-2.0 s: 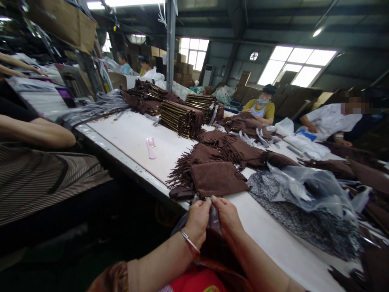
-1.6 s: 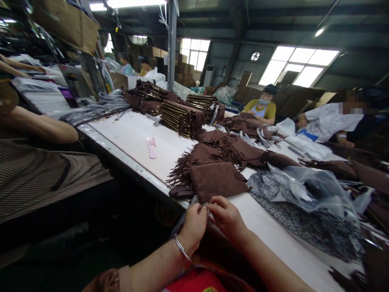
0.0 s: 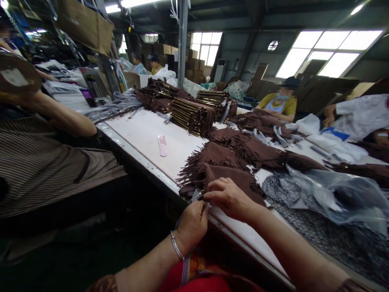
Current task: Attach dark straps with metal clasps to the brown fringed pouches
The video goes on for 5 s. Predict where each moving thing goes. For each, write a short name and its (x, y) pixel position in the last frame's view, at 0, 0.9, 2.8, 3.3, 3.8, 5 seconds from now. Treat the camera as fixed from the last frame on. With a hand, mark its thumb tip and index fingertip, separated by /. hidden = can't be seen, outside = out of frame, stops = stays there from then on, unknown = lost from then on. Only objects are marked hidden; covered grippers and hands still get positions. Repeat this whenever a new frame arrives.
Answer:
brown fringed pouch: (233, 182) (231, 186) hidden (234, 187) (231, 188) (230, 191)
small translucent wrapping sheet: (205, 204) (206, 208) hidden (211, 208) (209, 215) (211, 218)
small piece of clear tape: hidden hidden outside (378, 245) (211, 214) hidden
right hand: (213, 200)/(203, 198) (212, 211)/(213, 212) outside (347, 241)/(340, 234) (212, 213)/(215, 224) (216, 220)/(211, 227)

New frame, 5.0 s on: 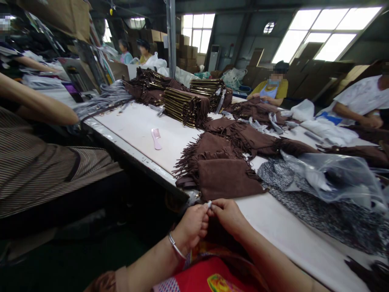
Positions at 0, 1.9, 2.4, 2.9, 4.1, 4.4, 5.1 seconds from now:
brown fringed pouch: (226, 178) (230, 184) (257, 149) (311, 80) hidden hidden hidden
left hand: (208, 203)/(209, 214) (210, 183)/(214, 192) (255, 135)/(241, 137) (301, 137)/(299, 135) (244, 213)/(250, 215) (247, 216)/(257, 211) (246, 213)/(248, 219)
right hand: (213, 207)/(208, 213) (233, 194)/(234, 198) unknown

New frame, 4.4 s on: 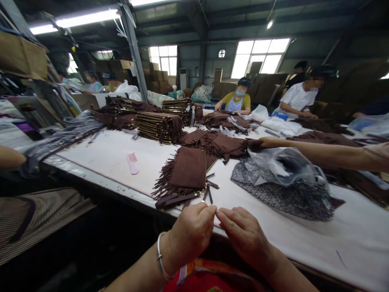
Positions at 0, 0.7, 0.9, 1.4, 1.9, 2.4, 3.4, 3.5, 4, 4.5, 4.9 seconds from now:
left hand: (213, 221)/(221, 213) (212, 218)/(216, 223) (211, 216)/(214, 224) (209, 219)/(216, 218) (210, 218)/(213, 224) (204, 211)/(202, 223) (208, 227)/(213, 232) (209, 225)/(210, 232) (205, 225)/(213, 228) (206, 229)/(214, 229) (206, 229)/(212, 231)
right hand: (226, 227)/(216, 214) (226, 228)/(215, 216) (225, 228)/(214, 218) (226, 227)/(213, 217) (224, 228)/(212, 220) (225, 225)/(215, 219) (221, 231)/(210, 226) stops

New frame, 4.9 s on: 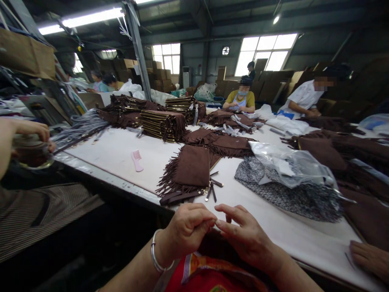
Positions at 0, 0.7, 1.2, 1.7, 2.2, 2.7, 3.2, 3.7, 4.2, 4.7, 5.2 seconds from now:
brown fringed pouch: (193, 166) (193, 166) (193, 166) (193, 166) (198, 170) (206, 176) (217, 179) stops
left hand: (211, 225)/(218, 228) (216, 220)/(218, 226) (202, 198)/(201, 210) (205, 188)/(205, 187) (198, 181)/(198, 188) (200, 206)/(210, 201) (227, 219)/(229, 221) (233, 212)/(237, 218) (234, 213)/(234, 214) (230, 210)/(234, 212) (227, 207)/(234, 213)
right hand: (229, 231)/(215, 224) (229, 231)/(214, 222) (234, 200)/(239, 212) (217, 182)/(216, 178) (214, 185)/(213, 190) (228, 203)/(221, 203) (236, 219)/(234, 219) (235, 222)/(233, 229) (236, 225)/(235, 213) (234, 220)/(230, 223) (232, 221)/(228, 227)

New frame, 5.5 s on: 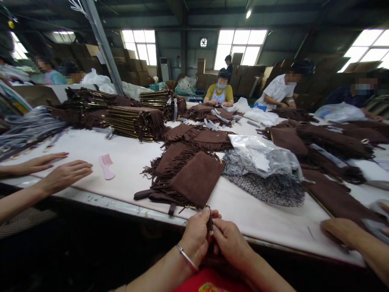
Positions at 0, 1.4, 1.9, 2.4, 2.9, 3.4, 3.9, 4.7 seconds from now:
small translucent wrapping sheet: hidden hidden (254, 181) (215, 217) (218, 218) (215, 211) (218, 220) (214, 223)
right hand: (210, 225)/(210, 237) (266, 166)/(264, 169) (256, 178)/(254, 184) (218, 203)/(223, 210) (222, 202)/(221, 213) (218, 204)/(217, 211) (218, 210)/(225, 220) (213, 209)/(219, 219)

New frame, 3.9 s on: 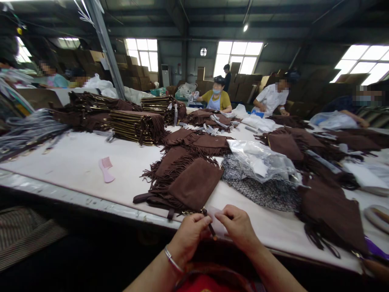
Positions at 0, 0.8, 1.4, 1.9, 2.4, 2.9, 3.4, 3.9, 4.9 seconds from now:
brown fringed pouch: (196, 183) (195, 182) (194, 179) (193, 179) (194, 179) (194, 181) (193, 183) (192, 184) (187, 188)
small translucent wrapping sheet: (217, 224) (213, 226) (207, 230) (207, 234) (208, 235) (212, 233) (209, 229) (206, 224) (182, 226)
left hand: (212, 217)/(212, 222) (210, 217)/(208, 225) (206, 204)/(206, 205) (205, 204)/(207, 204) (206, 207)/(207, 209) (205, 214)/(206, 221) (199, 215)/(201, 219) (200, 215)/(202, 220) unknown
right hand: (217, 213)/(224, 223) (212, 213)/(218, 223) (214, 223)/(218, 231) (212, 226)/(217, 235) (212, 226)/(212, 231) (208, 215)/(206, 223) (206, 212)/(205, 219) (203, 208)/(204, 216) (192, 228)/(184, 225)

